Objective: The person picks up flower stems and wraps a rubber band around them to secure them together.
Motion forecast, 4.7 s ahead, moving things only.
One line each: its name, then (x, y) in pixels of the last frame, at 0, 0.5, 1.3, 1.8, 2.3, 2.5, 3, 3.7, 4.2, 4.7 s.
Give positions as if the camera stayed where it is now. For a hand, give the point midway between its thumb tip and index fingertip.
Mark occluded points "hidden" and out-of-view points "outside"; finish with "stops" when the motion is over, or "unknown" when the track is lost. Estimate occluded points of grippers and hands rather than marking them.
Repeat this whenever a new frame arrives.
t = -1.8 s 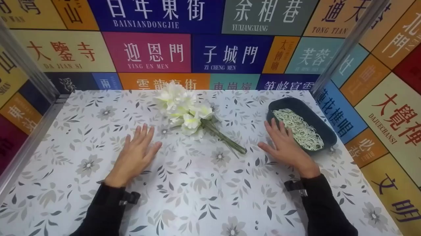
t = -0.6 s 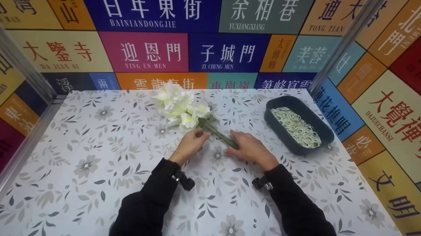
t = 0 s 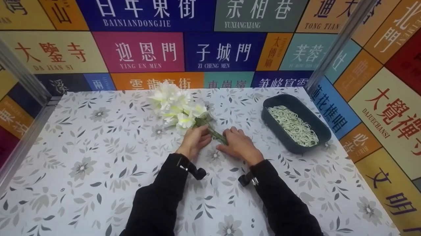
bunch of white flowers with green stems: (188, 117) (186, 116) (172, 115) (157, 116) (148, 113) (149, 114) (144, 114) (146, 114) (140, 114) (131, 117)
left hand: (211, 123) (213, 121) (198, 114) (182, 121) (175, 120) (175, 120) (170, 120) (174, 121) (169, 120) (162, 119)
right hand: (225, 139) (223, 141) (213, 140) (200, 149) (198, 153) (198, 154) (198, 156) (199, 155) (225, 133) (297, 111)

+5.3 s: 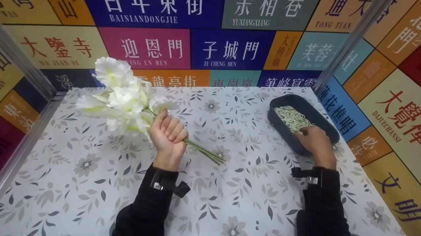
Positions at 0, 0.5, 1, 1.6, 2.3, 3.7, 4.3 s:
bunch of white flowers with green stems: (136, 110) (134, 111) (134, 111) (133, 110) (133, 110) (141, 111) (149, 111)
pale rubber band: hidden hidden hidden (301, 130) (292, 117) (220, 161) (219, 160)
left hand: (168, 116) (165, 116) (166, 116) (165, 115) (164, 115) (172, 117) (178, 119)
right hand: (299, 129) (300, 134) (300, 132) (303, 125) (297, 111) (226, 158) (224, 158)

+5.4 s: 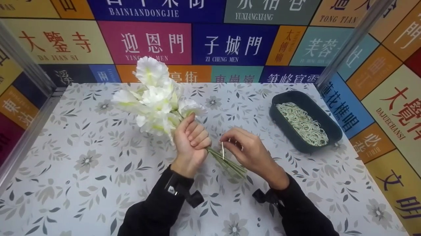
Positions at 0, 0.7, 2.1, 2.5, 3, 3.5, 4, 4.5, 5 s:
bunch of white flowers with green stems: (167, 110) (148, 116) (153, 112) (164, 114) (164, 115) (155, 113) (138, 112) (135, 113) (134, 113)
pale rubber band: (223, 151) (210, 147) (223, 150) (228, 150) (227, 150) (218, 156) (204, 152) stops
left hand: (194, 120) (173, 118) (182, 120) (189, 121) (189, 122) (180, 120) (166, 116) stops
right hand: (225, 140) (216, 149) (231, 142) (237, 135) (231, 134) (214, 150) (203, 160) stops

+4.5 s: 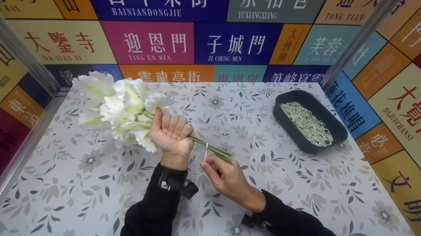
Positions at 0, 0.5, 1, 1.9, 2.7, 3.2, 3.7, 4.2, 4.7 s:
bunch of white flowers with green stems: (137, 113) (136, 113) (135, 112) (134, 111) (134, 111) (135, 110) (139, 110) (143, 111) (149, 111)
pale rubber band: (206, 151) (206, 151) (206, 151) (215, 148) (223, 143) (223, 142) (225, 143) (226, 148) (228, 152)
left hand: (166, 117) (166, 117) (166, 117) (167, 117) (168, 117) (167, 116) (169, 116) (172, 116) (176, 116)
right hand: (206, 162) (208, 161) (209, 164) (230, 158) (246, 145) (245, 140) (245, 139) (246, 144) (243, 148)

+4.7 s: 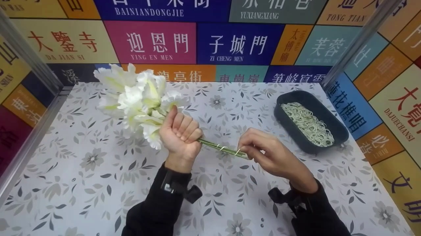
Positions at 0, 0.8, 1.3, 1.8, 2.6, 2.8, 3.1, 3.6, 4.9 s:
bunch of white flowers with green stems: (151, 109) (163, 109) (162, 110) (156, 111) (162, 105) (168, 104) (169, 102) (189, 98) (219, 112)
pale rubber band: (230, 151) (232, 157) (227, 156) (223, 152) (219, 155) (217, 157) (214, 158) (213, 165) (225, 158)
left hand: (178, 115) (186, 116) (187, 117) (183, 118) (189, 116) (192, 116) (191, 115) (208, 118) (227, 135)
right hand: (245, 147) (243, 152) (237, 153) (226, 145) (221, 161) (220, 163) (219, 164) (218, 170) (228, 162)

